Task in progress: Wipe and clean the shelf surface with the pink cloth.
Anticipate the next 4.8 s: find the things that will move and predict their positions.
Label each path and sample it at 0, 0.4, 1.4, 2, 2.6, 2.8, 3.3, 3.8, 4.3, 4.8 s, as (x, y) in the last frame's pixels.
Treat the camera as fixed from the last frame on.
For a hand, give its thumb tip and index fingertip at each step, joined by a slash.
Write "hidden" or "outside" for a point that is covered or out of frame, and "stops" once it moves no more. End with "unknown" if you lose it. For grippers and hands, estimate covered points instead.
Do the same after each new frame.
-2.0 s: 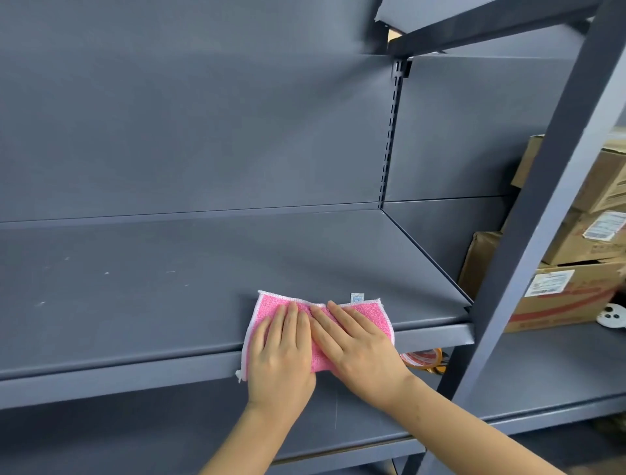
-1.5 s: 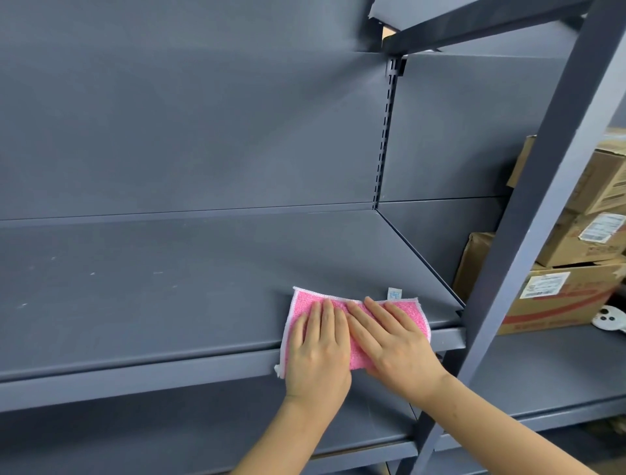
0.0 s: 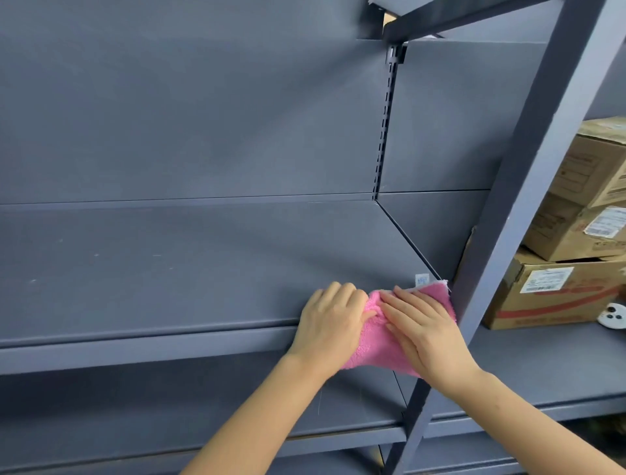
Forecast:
pink cloth with white trim: (389, 329) (373, 389) (334, 396) (342, 393) (336, 410) (345, 380) (316, 409) (304, 379) (301, 335) (329, 318)
left hand: (377, 298)/(356, 309) (361, 370)/(342, 374) (246, 384)/(241, 354) (248, 374)/(241, 352) (248, 374)/(241, 353) (248, 374)/(242, 352) (248, 374)/(242, 350) (248, 374)/(241, 350) (249, 375)/(242, 352) (243, 388)/(244, 351)
right hand: (392, 311)/(377, 301) (375, 378)/(367, 364) (310, 399)/(322, 364) (311, 375)/(319, 353) (314, 409)/(311, 368) (317, 375)/(323, 346) (299, 417)/(295, 372) (277, 382)/(280, 347) (277, 329)/(284, 312) (309, 319)/(317, 307)

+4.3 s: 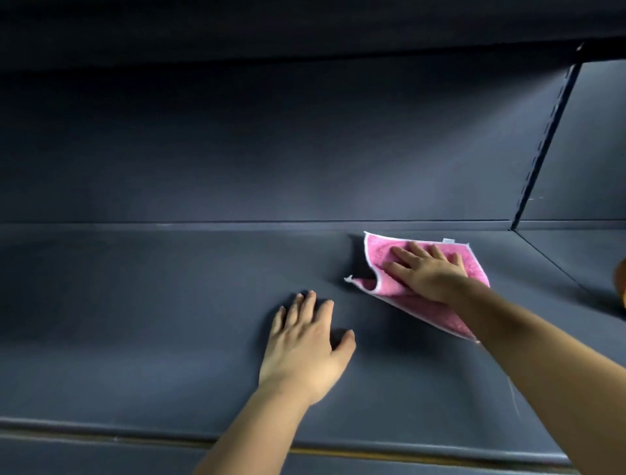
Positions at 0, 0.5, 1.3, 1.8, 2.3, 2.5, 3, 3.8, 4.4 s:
pink cloth with white trim: (423, 279) (472, 257) (407, 358) (302, 382) (367, 349) (291, 369) (394, 322) (289, 260) (272, 263)
left hand: (350, 322)/(331, 289) (349, 336)/(334, 287) (210, 300)/(189, 278) (199, 309)/(170, 287) (203, 303)/(175, 283) (201, 300)/(177, 281) (200, 303)/(175, 282) (148, 288)/(127, 266) (132, 277)/(118, 264)
right hand: (384, 264)/(389, 245) (435, 256)/(442, 244) (390, 367)/(362, 321) (240, 404)/(243, 336) (302, 354)/(320, 294) (240, 366)/(251, 308) (335, 310)/(356, 275) (248, 256)/(270, 237) (238, 260)/(254, 242)

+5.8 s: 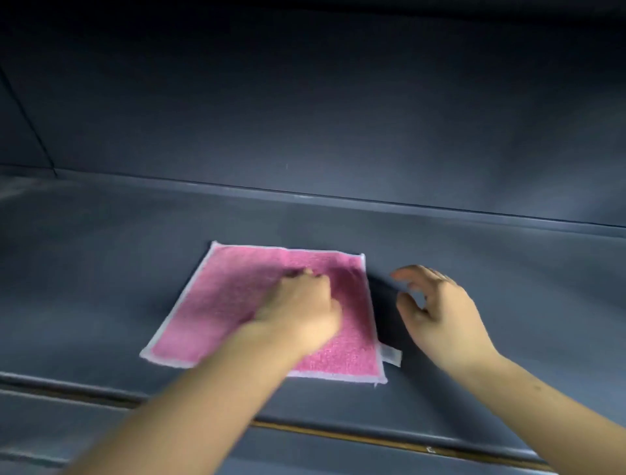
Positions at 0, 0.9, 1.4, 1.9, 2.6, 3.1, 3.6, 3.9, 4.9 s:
pink cloth with white trim: (276, 309) (361, 345) (344, 259) (255, 243) (116, 320) (147, 322) (175, 289) (270, 282) (160, 326)
left hand: (318, 293)/(316, 281) (430, 369)/(426, 301) (401, 263)/(391, 231) (305, 236)/(294, 213) (190, 300)/(197, 255) (209, 302)/(210, 258) (229, 279)/(232, 240) (308, 283)/(322, 247) (192, 335)/(239, 273)
right hand: (405, 293)/(388, 272) (411, 273)/(408, 247) (381, 282)/(381, 243) (374, 286)/(377, 249) (282, 278)/(302, 244) (273, 271)/(295, 245) (271, 264)/(302, 270) (274, 262)/(309, 256) (216, 235)/(247, 216)

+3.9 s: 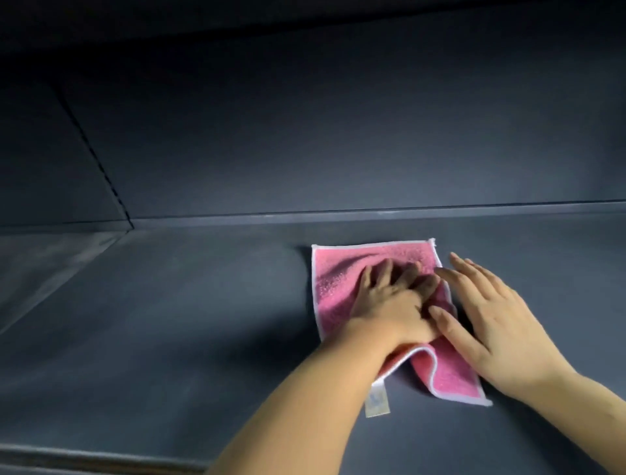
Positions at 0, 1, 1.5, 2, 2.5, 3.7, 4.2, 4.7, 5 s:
pink cloth with white trim: (389, 313) (302, 380) (240, 360) (2, 413) (75, 316) hidden hidden (77, 406) (57, 424)
left hand: (442, 311)/(440, 267) (356, 392)/(372, 311) (292, 358)/(302, 293) (63, 397)/(104, 321) (133, 292)/(133, 263) unknown
right hand: (427, 297)/(433, 280) (335, 271)/(354, 245) (273, 295)/(302, 259) (205, 297)/(223, 264) (140, 322)/(188, 275) (160, 295)/(178, 268) unknown

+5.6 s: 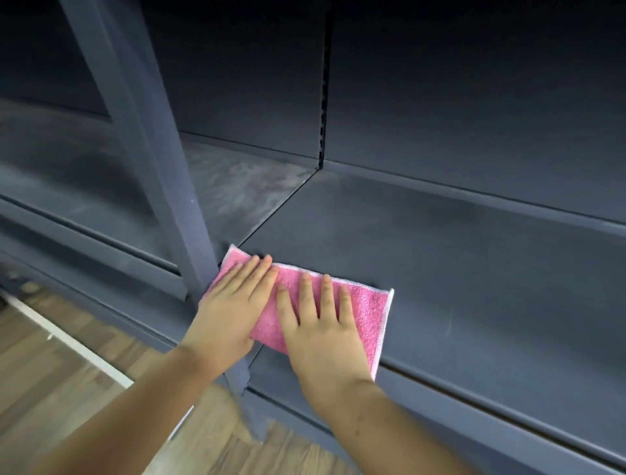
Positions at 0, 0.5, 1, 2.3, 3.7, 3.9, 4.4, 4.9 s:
pink cloth with white trim: (295, 311) (348, 338) (531, 405) outside hidden hidden hidden hidden
left hand: (225, 332)/(263, 270) (291, 340)/(310, 298) (443, 426)/(463, 365) outside unknown
right hand: (304, 369)/(302, 298) (362, 380)/(350, 322) (563, 464)/(548, 390) outside unknown

